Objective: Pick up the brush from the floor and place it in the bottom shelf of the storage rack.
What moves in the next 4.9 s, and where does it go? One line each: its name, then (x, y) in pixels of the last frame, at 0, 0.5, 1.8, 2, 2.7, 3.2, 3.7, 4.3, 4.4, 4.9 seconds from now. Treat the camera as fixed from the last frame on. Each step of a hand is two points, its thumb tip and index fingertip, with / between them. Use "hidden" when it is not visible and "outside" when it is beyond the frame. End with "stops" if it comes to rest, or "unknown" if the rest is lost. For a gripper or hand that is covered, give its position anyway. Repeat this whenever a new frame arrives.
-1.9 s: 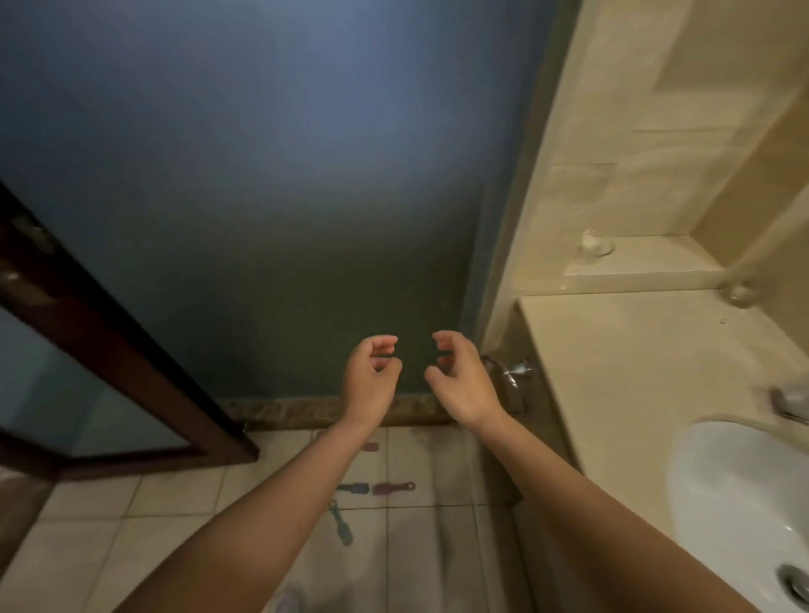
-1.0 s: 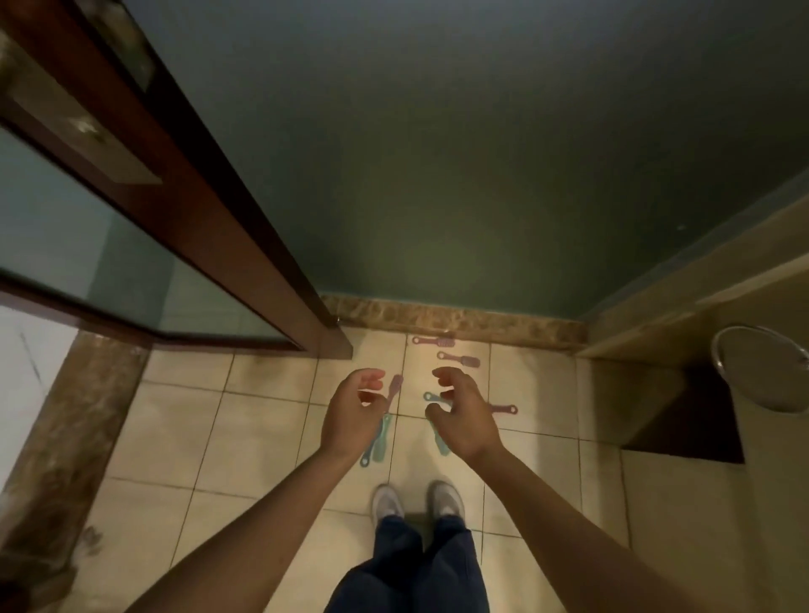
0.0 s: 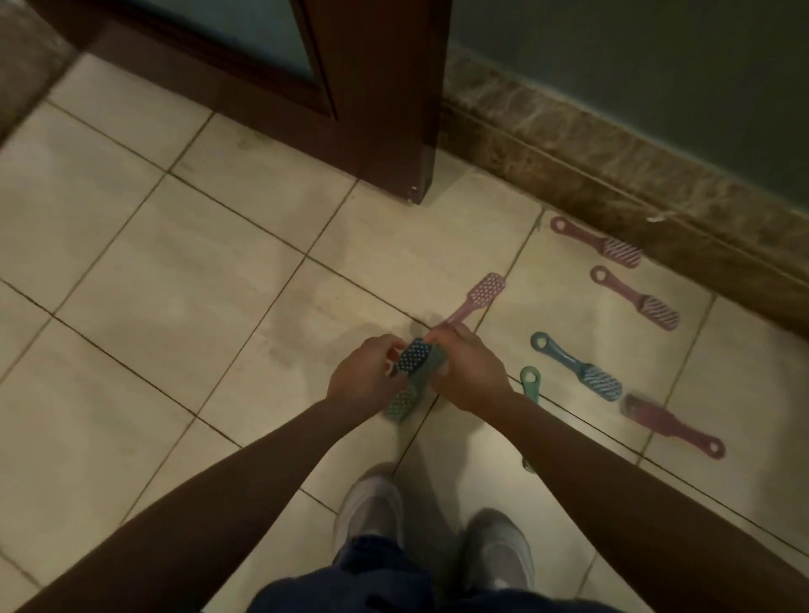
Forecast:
blue scrub brush: (403, 364) (403, 369) (671, 71) hidden hidden hidden hidden hidden hidden hidden
green scrub brush: (416, 386) (414, 391) (636, 197) hidden hidden hidden hidden hidden hidden hidden
left hand: (410, 370)/(404, 344) (411, 360)/(398, 347) (548, 135)/(559, 148) unknown
right hand: (422, 371)/(423, 343) (434, 376)/(426, 355) (647, 222)/(639, 224) unknown

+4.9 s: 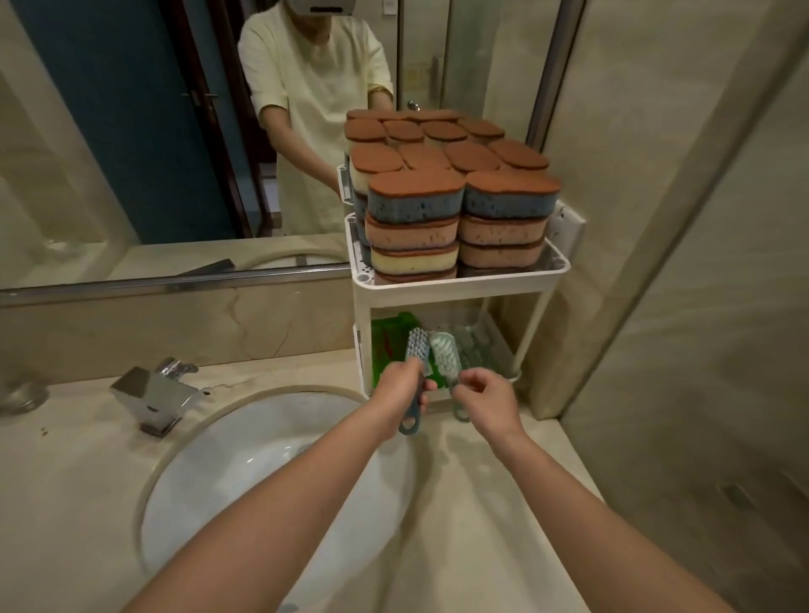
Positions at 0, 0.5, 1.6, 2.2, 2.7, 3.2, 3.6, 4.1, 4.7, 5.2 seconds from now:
blue scrub brush: (413, 378) (430, 358) (430, 349) (448, 353) (453, 356) (453, 356) (453, 356) hidden hidden hidden
green scrub brush: (451, 372) (462, 358) (465, 357) (480, 346) (467, 347) (467, 347) (467, 347) hidden hidden hidden
left hand: (420, 366)/(428, 372) (459, 344)/(457, 350) (432, 329)/(438, 327) (446, 352)/(449, 318) (452, 375)/(458, 350) (446, 377)/(452, 355) (369, 417)/(375, 392) outside unknown
right hand: (452, 390)/(450, 386) (470, 344)/(460, 331) (468, 329)/(461, 349) (478, 348)/(478, 335) (472, 361)/(467, 358) (467, 357)/(459, 350) (393, 401)/(382, 393) outside outside outside

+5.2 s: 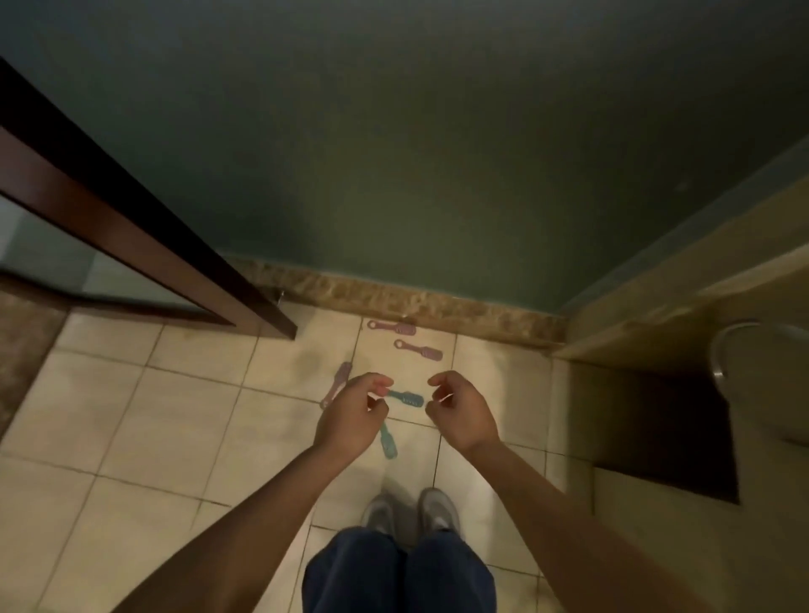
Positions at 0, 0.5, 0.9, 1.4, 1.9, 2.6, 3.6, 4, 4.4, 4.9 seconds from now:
blue scrub brush: (402, 397) (402, 397) (398, 395) (369, 401) (362, 412) (360, 402) (478, 340) outside hidden hidden
green scrub brush: (387, 439) (387, 439) (387, 439) (387, 439) (384, 429) (388, 392) (571, 354) outside hidden hidden
left hand: (380, 403)/(393, 386) (382, 405)/(389, 391) (389, 401)/(392, 392) (371, 393)/(372, 398) (366, 405)/(368, 407) (364, 393)/(365, 397) (488, 303)/(512, 336) outside unknown
right hand: (431, 404)/(427, 387) (402, 402)/(402, 387) (400, 399)/(402, 389) (372, 421)/(373, 412) (383, 431)/(378, 415) (387, 395)/(386, 395) (565, 343)/(552, 359) outside unknown

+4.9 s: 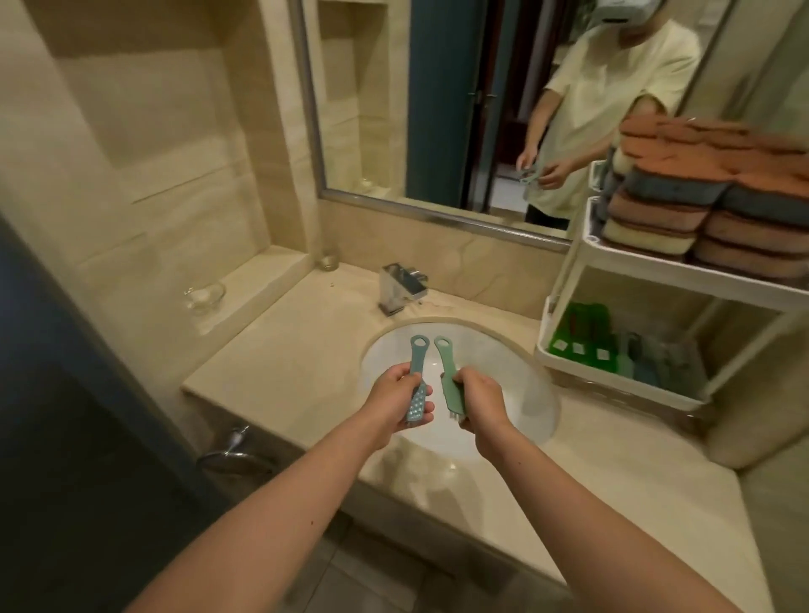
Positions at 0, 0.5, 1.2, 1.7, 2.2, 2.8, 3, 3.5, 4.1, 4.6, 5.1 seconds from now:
blue scrub brush: (417, 379) (576, 357) (646, 358) (632, 366) (662, 369) (684, 366) (684, 366) (684, 366) hidden hidden hidden
green scrub brush: (450, 378) (609, 355) (672, 355) (662, 360) (689, 355) hidden hidden hidden hidden hidden hidden
left hand: (415, 376)/(423, 368) (579, 353)/(582, 351) (663, 353)/(657, 353) (638, 355)/(638, 357) (674, 352)/(667, 348) (675, 364)/(676, 360) (677, 364)/(675, 363) (658, 364)/(663, 362) (494, 371)/(502, 362) (281, 467)/(285, 452) outside
right hand: (459, 383)/(448, 386) (617, 361)/(607, 358) (683, 365)/(683, 350) (662, 364)/(658, 362) (692, 365)/(687, 368) (692, 386)/(697, 388) (691, 393)/(699, 394) (690, 391)/(687, 382) (521, 379)/(514, 375) (309, 451)/(304, 446) outside

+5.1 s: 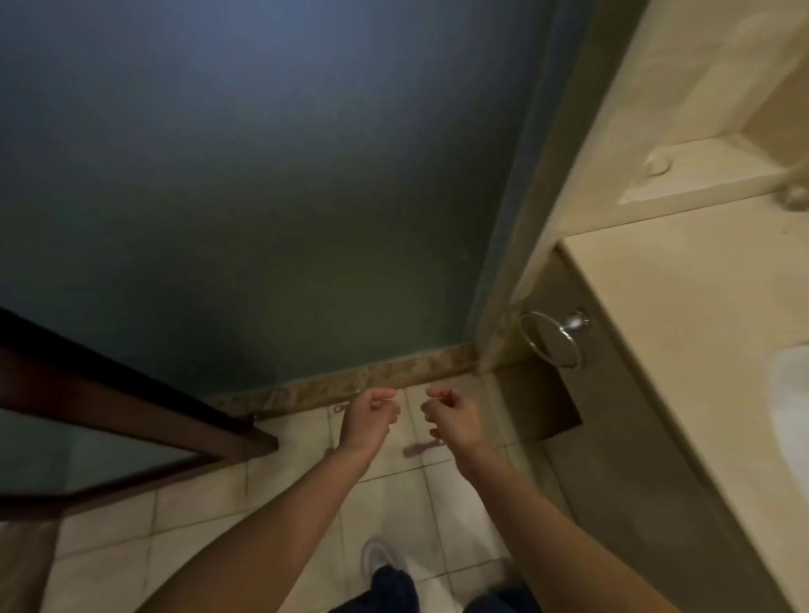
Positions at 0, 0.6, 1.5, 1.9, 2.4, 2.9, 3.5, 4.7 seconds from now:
pink scrub brush: hidden (309, 439) (328, 461) (329, 442) (330, 441) (323, 441) (308, 390) outside
pink scrub brush: (341, 408) (341, 408) (341, 408) (341, 408) (353, 412) (345, 413) (339, 392) outside
left hand: (393, 404)/(398, 395) (324, 454)/(325, 445) (334, 453)/(323, 452) (336, 433)/(328, 434) (335, 431)/(325, 434) (319, 425)/(323, 427) (315, 377)/(318, 385) outside
right hand: (425, 408)/(425, 397) (344, 436)/(340, 425) (339, 442)/(333, 437) (345, 418)/(337, 406) (348, 415)/(343, 408) (335, 409)/(341, 415) (355, 373)/(352, 362) outside

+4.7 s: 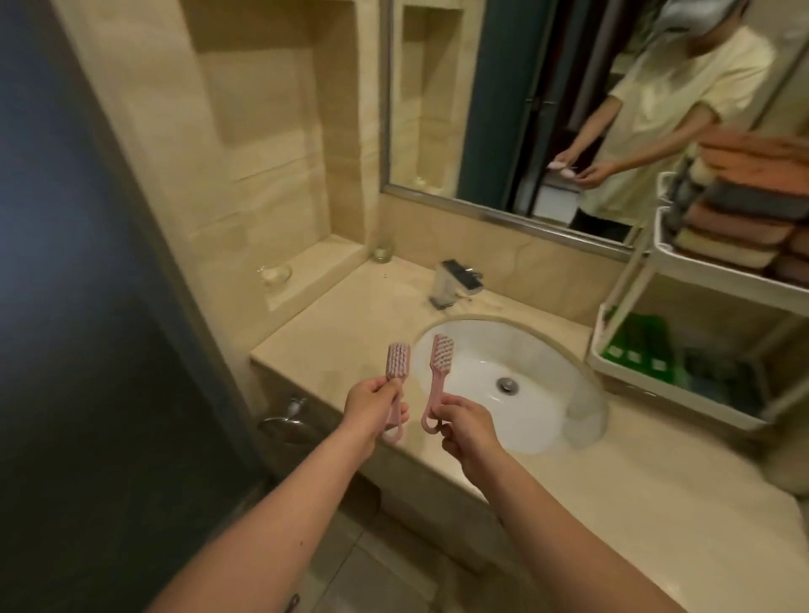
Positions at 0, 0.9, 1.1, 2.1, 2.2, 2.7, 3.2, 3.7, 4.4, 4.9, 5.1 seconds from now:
pink scrub brush: (396, 389) (672, 371) (690, 360) (682, 361) (685, 358) (680, 367) (680, 367) hidden hidden hidden hidden
pink scrub brush: (437, 383) (708, 382) (722, 371) (698, 372) (700, 368) (695, 372) (695, 372) hidden hidden hidden hidden
left hand: (396, 380)/(401, 382) (674, 370)/(677, 368) (693, 362)/(697, 359) (690, 357)/(681, 351) (695, 356)/(685, 351) (614, 385)/(613, 373) (424, 439)/(427, 423) (230, 542)/(231, 526) outside outside outside
right hand: (436, 419)/(427, 405) (706, 404)/(706, 393) (725, 385)/(724, 379) (718, 383)/(709, 378) (714, 382)/(707, 375) (645, 410)/(637, 398) (461, 436)/(452, 423) (275, 520)/(271, 511) (222, 612)/(215, 602) outside outside

